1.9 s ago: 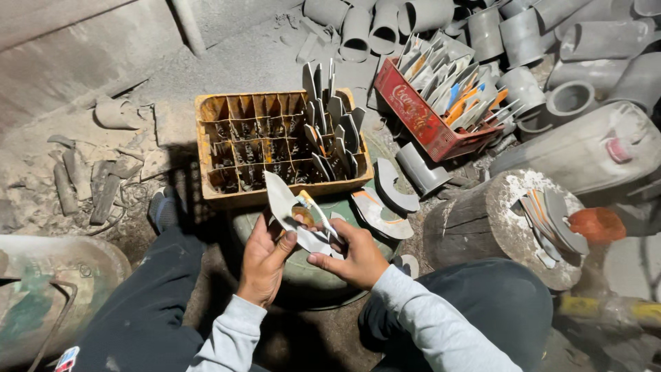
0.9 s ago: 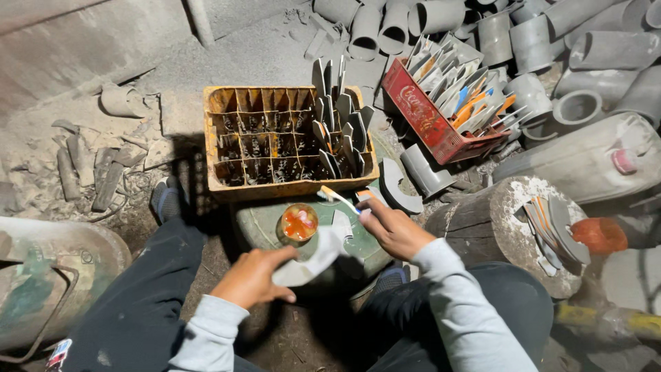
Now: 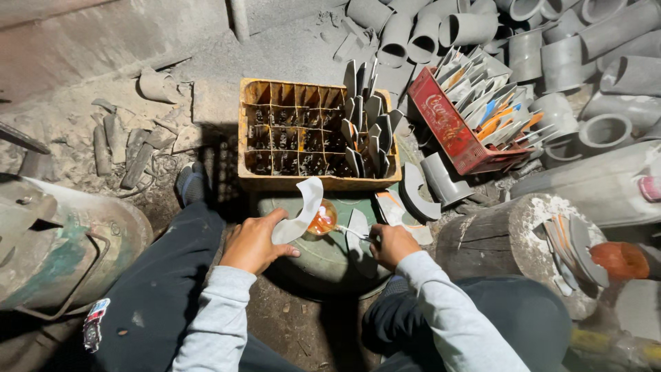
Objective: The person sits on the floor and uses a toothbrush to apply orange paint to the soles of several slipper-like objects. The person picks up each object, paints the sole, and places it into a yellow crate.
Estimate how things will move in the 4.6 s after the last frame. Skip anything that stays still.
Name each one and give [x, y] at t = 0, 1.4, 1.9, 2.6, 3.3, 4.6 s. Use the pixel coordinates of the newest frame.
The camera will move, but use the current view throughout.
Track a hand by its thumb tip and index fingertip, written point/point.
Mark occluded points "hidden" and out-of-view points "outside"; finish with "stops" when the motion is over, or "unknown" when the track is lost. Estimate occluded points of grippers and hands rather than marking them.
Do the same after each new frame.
blue and white toothbrush: [353, 232] [388, 210] [380, 206] [377, 213] [388, 203] [450, 168]
curved light gray flat piece: [305, 215] [336, 228] [342, 229] [332, 223] [345, 231] [355, 157]
left hand: [297, 255]/[285, 217] [317, 261]/[318, 224] [317, 258]/[319, 223] [317, 254]/[315, 217] [313, 260]/[320, 225] [341, 150]/[350, 137]
right hand: [370, 246]/[372, 236] [407, 222]/[403, 212] [402, 222]/[395, 207] [397, 228]/[393, 215] [407, 219]/[403, 207] [464, 184]/[463, 173]

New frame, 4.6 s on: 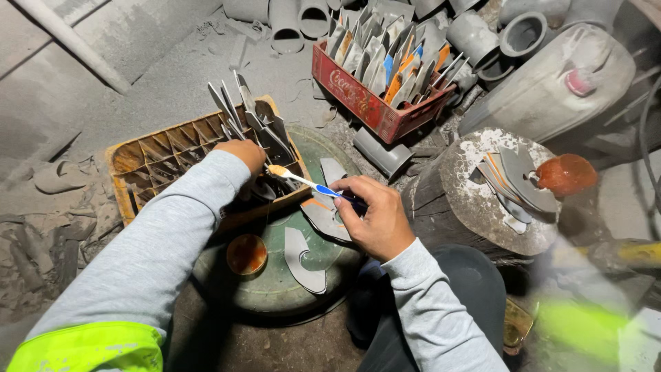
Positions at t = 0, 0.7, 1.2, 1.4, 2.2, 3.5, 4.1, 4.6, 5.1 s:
blue and white toothbrush: [318, 187] [309, 230] [362, 158] [363, 163] [285, 225] [261, 270] [285, 225] [263, 291] [267, 257]
curved light gray flat piece: [260, 186] [252, 200] stops
curved light gray flat piece: [296, 263] [296, 263] [301, 257] [301, 258] [208, 266] [213, 294] [221, 300] [220, 296] [229, 300]
left hand: [244, 185]/[252, 165] [222, 247]/[199, 214] [311, 262]/[289, 261] [307, 265]/[285, 257] [210, 274]/[210, 268] [197, 296]/[215, 281] [195, 313]/[221, 296] [198, 305]/[220, 290] [206, 308]/[227, 293]
right hand: [339, 199]/[335, 186] [320, 229]/[322, 229] [381, 189]/[373, 186] [381, 185]/[375, 181] [307, 235]/[300, 222] [285, 273]/[277, 263] [304, 237]/[302, 228] [290, 286]/[279, 277] [290, 263]/[282, 251]

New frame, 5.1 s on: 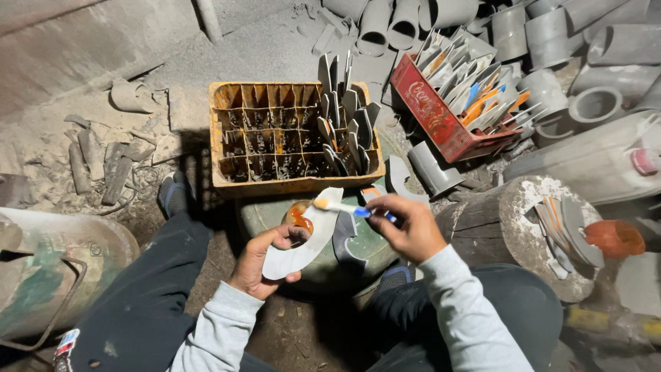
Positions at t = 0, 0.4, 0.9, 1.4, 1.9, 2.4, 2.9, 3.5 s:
blue and white toothbrush: [353, 210] [363, 195] [335, 225] [349, 216] [354, 201] [356, 213] [363, 191] [387, 171]
left hand: [282, 242]/[301, 234] [279, 237]/[297, 229] [285, 238]/[302, 229] [284, 241]/[304, 232] [282, 238]/[301, 232] [288, 244]/[306, 239] [276, 239]/[298, 233] [277, 255]/[315, 235]
right hand: [374, 220]/[370, 207] [383, 212]/[381, 201] [365, 229]/[357, 218] [373, 221]/[370, 212] [374, 213]/[370, 202] [381, 216]/[373, 207] [379, 205]/[376, 195] [396, 191]/[391, 180]

